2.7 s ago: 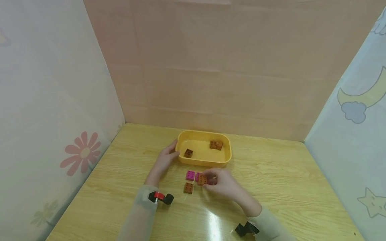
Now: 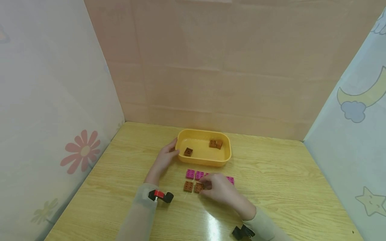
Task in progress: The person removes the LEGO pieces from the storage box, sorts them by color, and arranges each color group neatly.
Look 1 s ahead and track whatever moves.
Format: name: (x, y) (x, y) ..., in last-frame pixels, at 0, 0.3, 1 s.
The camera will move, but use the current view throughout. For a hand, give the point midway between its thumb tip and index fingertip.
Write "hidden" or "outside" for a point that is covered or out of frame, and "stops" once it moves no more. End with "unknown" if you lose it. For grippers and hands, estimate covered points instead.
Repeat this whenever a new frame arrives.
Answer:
right hand: (202, 191) (204, 188) (208, 162)

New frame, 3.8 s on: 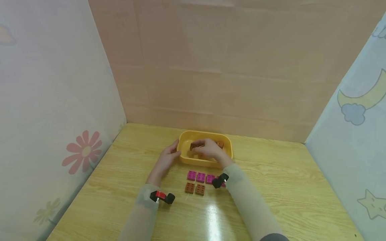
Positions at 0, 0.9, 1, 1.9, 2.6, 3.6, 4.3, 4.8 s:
orange-brown LEGO brick: (194, 147) (213, 149) (214, 149) (218, 152) (218, 167) (211, 185) (211, 190) (211, 190)
right hand: (194, 148) (212, 149) (215, 150) (218, 156) (219, 171) (215, 191) (213, 195) (213, 197)

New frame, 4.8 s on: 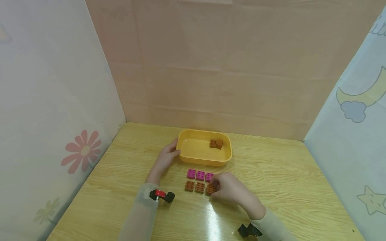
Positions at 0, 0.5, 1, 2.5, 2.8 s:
right hand: (213, 196) (213, 196) (213, 197) (221, 174) (220, 166)

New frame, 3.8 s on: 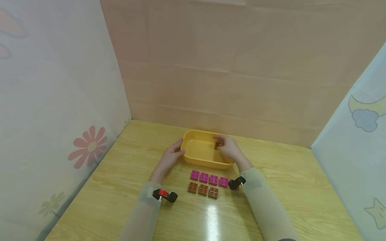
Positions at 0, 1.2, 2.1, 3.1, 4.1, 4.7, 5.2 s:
orange-brown LEGO brick: (217, 146) (212, 147) (211, 147) (211, 146) (215, 148) (223, 155) (229, 161)
right hand: (219, 143) (214, 145) (215, 147) (214, 147) (218, 148) (227, 156) (233, 162)

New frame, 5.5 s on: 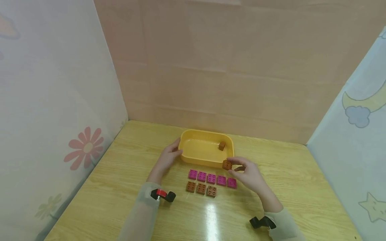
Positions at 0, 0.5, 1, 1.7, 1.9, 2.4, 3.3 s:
orange-brown LEGO brick: (227, 165) (227, 176) (225, 185) (222, 193) stops
right hand: (231, 167) (231, 179) (229, 188) (226, 196) stops

